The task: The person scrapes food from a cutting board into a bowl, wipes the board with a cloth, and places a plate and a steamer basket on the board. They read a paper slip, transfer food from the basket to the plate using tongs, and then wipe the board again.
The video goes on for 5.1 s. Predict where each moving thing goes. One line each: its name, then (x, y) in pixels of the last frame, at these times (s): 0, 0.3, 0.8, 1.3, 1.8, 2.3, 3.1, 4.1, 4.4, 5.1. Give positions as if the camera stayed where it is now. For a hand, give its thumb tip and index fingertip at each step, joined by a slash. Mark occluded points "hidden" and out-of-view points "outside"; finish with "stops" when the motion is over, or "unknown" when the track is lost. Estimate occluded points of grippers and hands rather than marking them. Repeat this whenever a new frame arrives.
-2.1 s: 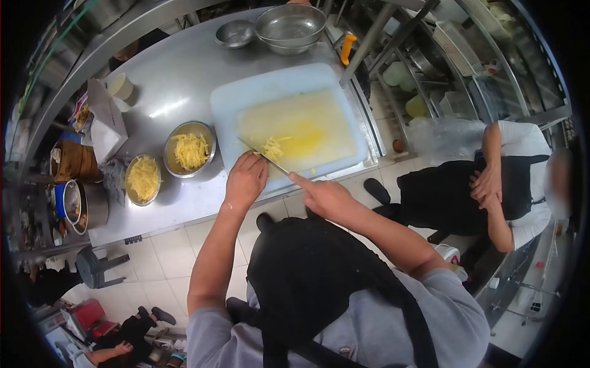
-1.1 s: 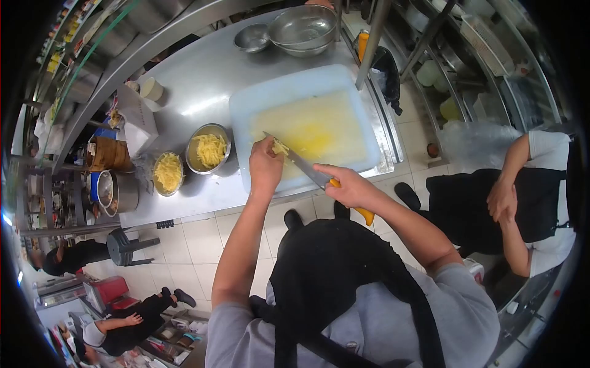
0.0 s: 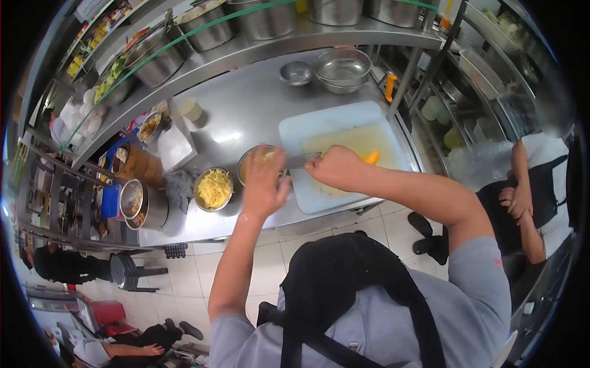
knife with orange handle: (309, 160) (319, 152) (395, 210) (345, 205) (315, 193) (346, 193) (358, 154) stops
steel bowl partly filled with yellow strips: (256, 163) (256, 163) (256, 163) (256, 163) (256, 163) (264, 165) (261, 113) stops
steel bowl heaped with yellow strips: (213, 190) (213, 190) (213, 190) (213, 190) (213, 190) (213, 190) (214, 190) (224, 128) stops
gray cloth: (181, 187) (181, 187) (181, 187) (181, 187) (181, 187) (181, 187) (181, 187) (181, 187) (181, 187) (194, 178)
left hand: (287, 178)/(284, 154) (283, 178)/(274, 154) (306, 168)/(308, 155) (306, 168)/(311, 163) (282, 169)/(287, 152) (261, 171)/(249, 158) (209, 205)/(214, 208) (234, 171)/(231, 170) (234, 121)/(233, 124) (205, 182)/(197, 177)
right hand: (324, 170)/(319, 161) (333, 165)/(326, 155) (401, 229)/(403, 209) (353, 219)/(351, 199) (324, 200)/(316, 179) (359, 204)/(345, 184) (379, 172)/(375, 159) stops

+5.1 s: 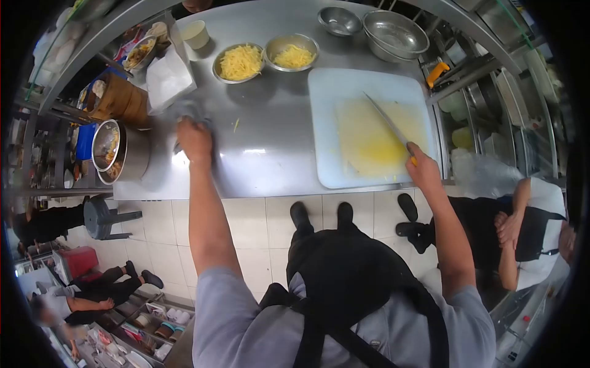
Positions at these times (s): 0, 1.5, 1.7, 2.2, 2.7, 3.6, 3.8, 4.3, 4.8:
knife with orange handle: (395, 131) (406, 119) stops
gray cloth: (187, 120) (329, 106) (335, 168) (341, 169) (389, 176) (297, 127) (287, 189) (171, 136) (254, 225)
left hand: (200, 127)/(191, 118) (334, 195)/(350, 194) (333, 192)/(349, 188) (343, 194)/(358, 193) (358, 193)/(374, 191) (310, 193)/(326, 191) (301, 189)/(318, 186) (254, 201)/(262, 198) (251, 212)/(262, 206)
right hand: (411, 160)/(411, 144) (322, 132)/(313, 125) (331, 193)/(323, 181) (352, 186)/(351, 170) (386, 195)/(390, 179) (296, 156)/(292, 144) (295, 182)/(292, 164) (168, 134)/(165, 124) (264, 237)/(250, 229)

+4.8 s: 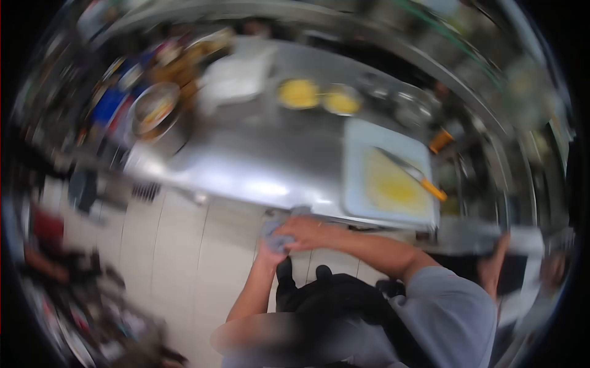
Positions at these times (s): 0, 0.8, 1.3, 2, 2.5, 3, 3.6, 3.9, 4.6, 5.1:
knife with orange handle: (413, 172) (413, 172) (413, 172) (413, 172) (424, 172) (438, 172) (371, 140) (386, 137) (380, 136) (380, 136)
gray cloth: (278, 232) (487, 144) (456, 152) (477, 183) (394, 161) (381, 149) (403, 154) (399, 151) (448, 187) (434, 189)
left hand: (272, 224)/(283, 220) (463, 132)/(456, 136) (474, 139)/(461, 137) (486, 176)/(485, 175) (400, 148)/(381, 137) (400, 147)/(397, 138) (419, 167)/(417, 150) (411, 160)/(407, 144) (454, 193)/(445, 182) (425, 244)/(426, 250)
right hand: (286, 246)/(273, 236) (490, 143)/(489, 141) (464, 143)/(462, 141) (462, 194)/(458, 186) (436, 192)/(433, 190) (450, 189)/(448, 190) (404, 147)/(399, 139) (435, 142)/(429, 136) (447, 182)/(444, 181) (432, 177)/(432, 171)

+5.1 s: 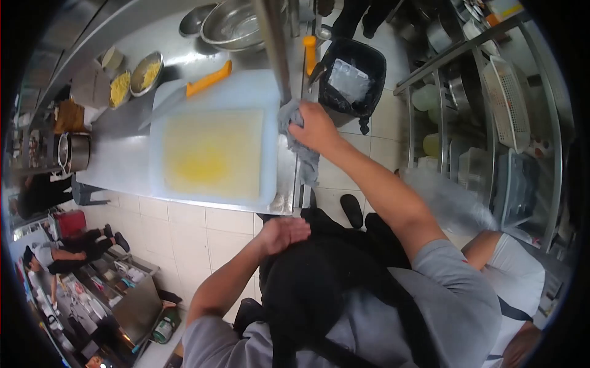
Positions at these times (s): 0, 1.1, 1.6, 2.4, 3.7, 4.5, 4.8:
knife with orange handle: (183, 93) (183, 93) (183, 93) (183, 93) (183, 93) (185, 91) (194, 89)
gray cloth: (301, 143) (393, 45) (164, 226) (79, 182) (93, 170) (98, 171) (98, 171)
left hand: (298, 225)/(307, 231) (233, 253)/(234, 247) (163, 213)/(179, 210) (68, 220)/(53, 211) (103, 170)/(102, 168) (122, 184)/(118, 178) (123, 184)/(119, 177)
right hand: (293, 123)/(296, 111) (398, 4)/(391, 9) (151, 218)/(149, 210) (69, 181)/(68, 167) (234, 249)/(240, 249) (194, 109)/(196, 86) (202, 98)/(204, 82)

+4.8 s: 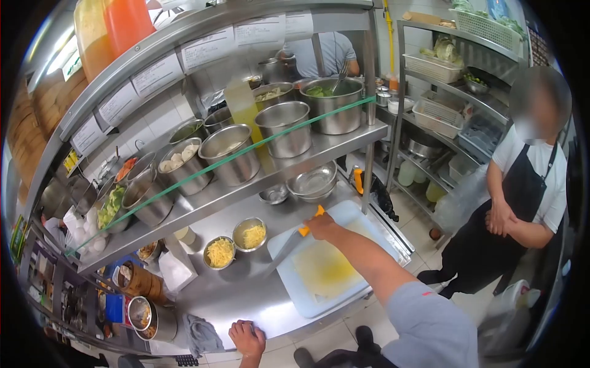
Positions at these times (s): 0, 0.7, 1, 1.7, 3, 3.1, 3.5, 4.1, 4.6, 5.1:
knife with orange handle: (297, 236) (322, 232) stops
white plate: hidden hidden hidden hidden (329, 257) (339, 260) (336, 262) (339, 273) stops
left hand: (257, 330)/(251, 324) (257, 328)/(251, 323) (259, 329)/(252, 324) (257, 328)/(251, 321) (255, 329)/(249, 322) (255, 329)/(248, 322) (255, 329)/(248, 323) (255, 328)/(249, 322) (255, 329)/(250, 322) (254, 288)/(250, 285)
right hand: (315, 233)/(309, 225) (340, 241)/(339, 235) (331, 334)/(330, 331) (333, 294)/(339, 288) (356, 235)/(346, 217) (346, 244)/(337, 230) (345, 243)/(341, 231) (357, 260)/(361, 250) stops

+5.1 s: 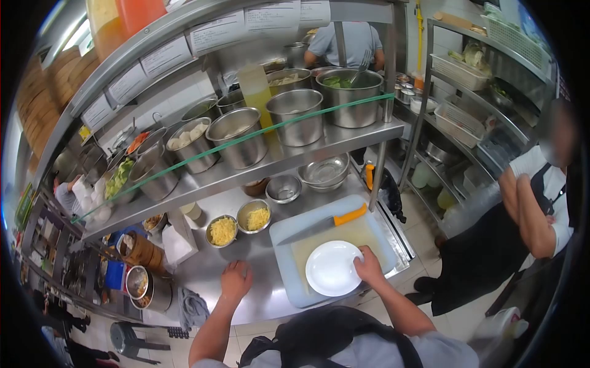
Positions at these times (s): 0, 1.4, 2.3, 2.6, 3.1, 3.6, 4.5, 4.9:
white paper slip: (273, 17) hidden hidden hidden (290, 26) (288, 34) hidden hidden
left hand: (249, 271)/(246, 267) (288, 11)/outside (283, 2)/outside (281, 0)/(275, 2) (260, 18)/(273, 11) (250, 27)/(275, 7) (293, 38)/(282, 16) (294, 40)/(281, 15)
right hand: (356, 258)/(360, 250) (355, 258)/(357, 251) (355, 257)/(356, 252) (343, 111)/(340, 100) (307, 30)/(300, 45) (302, 40)/(304, 54) (297, 40)/(292, 49) (292, 48)/(290, 55)

